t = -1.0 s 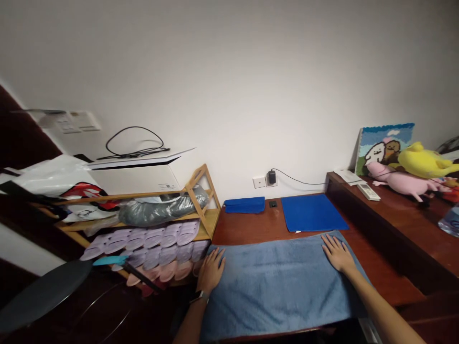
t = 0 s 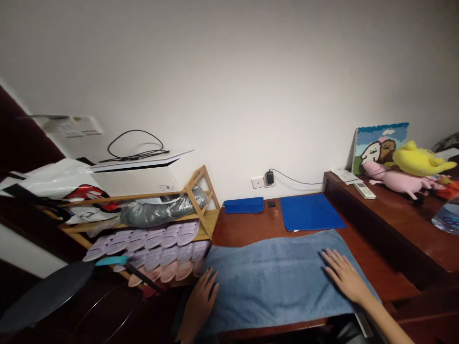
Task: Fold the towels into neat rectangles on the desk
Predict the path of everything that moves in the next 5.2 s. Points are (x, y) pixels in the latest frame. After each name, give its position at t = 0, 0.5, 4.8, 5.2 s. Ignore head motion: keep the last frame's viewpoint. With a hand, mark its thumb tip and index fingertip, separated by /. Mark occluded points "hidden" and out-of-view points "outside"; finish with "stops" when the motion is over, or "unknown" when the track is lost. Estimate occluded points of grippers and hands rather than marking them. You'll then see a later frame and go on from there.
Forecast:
gray-blue towel with lettering: (276, 279) (276, 279) (280, 279) (255, 290)
left hand: (215, 286)/(218, 273) (210, 278)/(214, 271) (364, 308)/(366, 298) (290, 302)/(283, 293)
right hand: (327, 269)/(322, 253) (342, 257)/(337, 247) (338, 224)/(336, 224) (282, 212)/(281, 214)

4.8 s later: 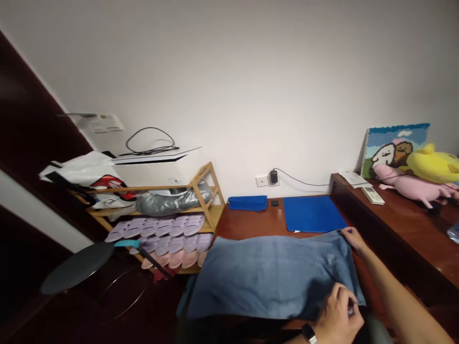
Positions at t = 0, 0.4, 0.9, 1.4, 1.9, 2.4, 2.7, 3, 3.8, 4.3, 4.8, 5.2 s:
gray-blue towel with lettering: (274, 275) (253, 280) (230, 289) (230, 288) (236, 284) (230, 284) (218, 289) (230, 304) (230, 297) (245, 292) (242, 286) (247, 298)
left hand: (356, 313)/(359, 304) (280, 298)/(274, 288) (186, 321)/(191, 319) (185, 322)/(189, 331) (185, 313)/(189, 310) (176, 293)/(185, 286) (165, 282)/(175, 272) (164, 274)/(179, 266) (172, 276)/(189, 272) (181, 270)/(193, 267) (179, 265)/(189, 263) (188, 263)/(194, 249)
right hand: (340, 227)/(338, 227) (282, 211)/(281, 213) (214, 242)/(213, 242) (215, 248)/(213, 244) (235, 233)/(229, 235) (255, 227)/(252, 228) (263, 235)/(262, 234) (278, 249)/(278, 251) (293, 259)/(289, 259) (302, 243)/(298, 243) (308, 247)/(306, 243) (317, 255)/(312, 239)

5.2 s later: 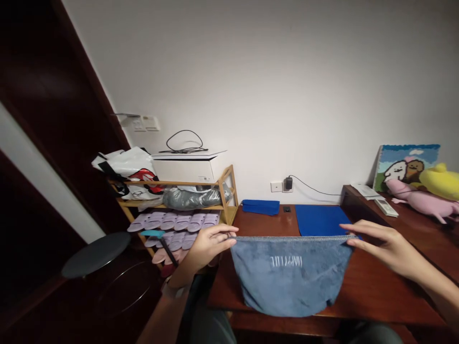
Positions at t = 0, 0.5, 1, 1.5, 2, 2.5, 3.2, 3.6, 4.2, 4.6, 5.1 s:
gray-blue towel with lettering: (289, 275) (334, 285) (331, 307) (310, 275) (293, 265) (286, 267) (277, 273) (271, 258) stops
left hand: (236, 242)/(236, 233) (285, 267)/(284, 239) (321, 296)/(324, 274) (265, 252)/(265, 251) (242, 226)/(241, 224) (233, 220)/(230, 219) (242, 215)/(241, 214) (249, 224)/(248, 226) (240, 278)/(238, 283) (237, 276)/(234, 279) (241, 282)/(238, 286)
right hand: (350, 244)/(342, 232) (336, 246)/(330, 246) (352, 269)/(341, 271) (365, 248)/(360, 246) (361, 245)/(355, 239) (361, 242)/(359, 240) (321, 221)/(319, 221) (298, 224)/(299, 227) (310, 277)/(309, 278) (315, 265)/(313, 264) (312, 266)/(313, 266)

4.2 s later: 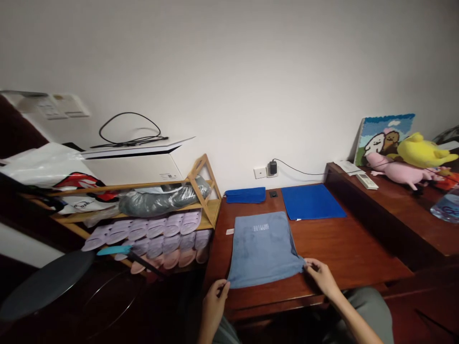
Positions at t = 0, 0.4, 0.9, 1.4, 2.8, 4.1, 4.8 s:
gray-blue towel with lettering: (264, 250) (264, 248) (265, 251) (266, 250) (267, 251) (261, 270) (265, 272)
left hand: (229, 282)/(228, 284) (226, 281)/(223, 283) (231, 286)/(228, 289) (231, 287)/(229, 289) (233, 286)/(231, 290) (259, 291)/(258, 275) (253, 268)/(248, 255)
right hand: (303, 264)/(300, 263) (307, 253)/(305, 250) (304, 254)/(304, 251) (304, 260)/(304, 253) (313, 259)/(309, 254) (289, 270)/(282, 253) (278, 246)/(273, 234)

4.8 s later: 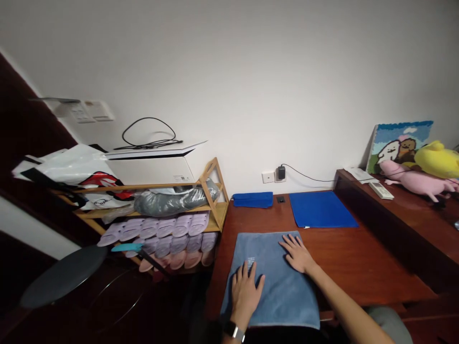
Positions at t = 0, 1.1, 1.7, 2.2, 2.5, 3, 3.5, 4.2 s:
gray-blue towel with lettering: (273, 279) (273, 268) stops
left hand: (260, 274)/(255, 260) (275, 242)/(275, 232) (252, 243)/(251, 233) (244, 240)/(246, 231) (272, 238)/(274, 230) (251, 238)/(248, 228) (247, 238)/(243, 228) (265, 265)/(262, 250)
right hand: (286, 252)/(281, 240) (289, 242)/(290, 231) (288, 240)/(290, 229) (288, 239)/(290, 228) (288, 238)/(290, 228) (288, 238)/(292, 227) (288, 242)/(291, 231) (291, 259)/(292, 245)

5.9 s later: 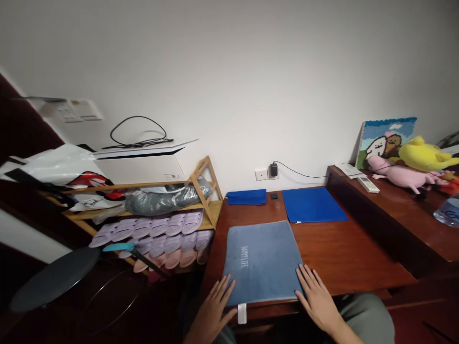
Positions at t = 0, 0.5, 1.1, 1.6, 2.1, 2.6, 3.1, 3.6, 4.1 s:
gray-blue towel with lettering: (264, 261) (268, 267) (305, 276) (313, 193) (309, 197) (311, 206) stops
bright blue cloth: (247, 197) (247, 197) (247, 197) (247, 197) (247, 197) (247, 197) (247, 197) (245, 200) (259, 238)
left hand: (232, 307)/(236, 283) (217, 294)/(220, 288) (237, 241)/(239, 243) (281, 168)/(280, 171) (291, 213)/(293, 216) (291, 223)/(294, 221) (235, 241)/(238, 233) (233, 243)/(236, 234) (232, 240)/(236, 237)
right hand: (297, 294)/(294, 271) (319, 294)/(304, 285) (382, 244)/(370, 237) (353, 162)/(350, 162) (348, 210)/(341, 209) (347, 223)/(340, 219) (304, 230)/(300, 227) (260, 209)/(257, 206) (257, 264)/(257, 266)

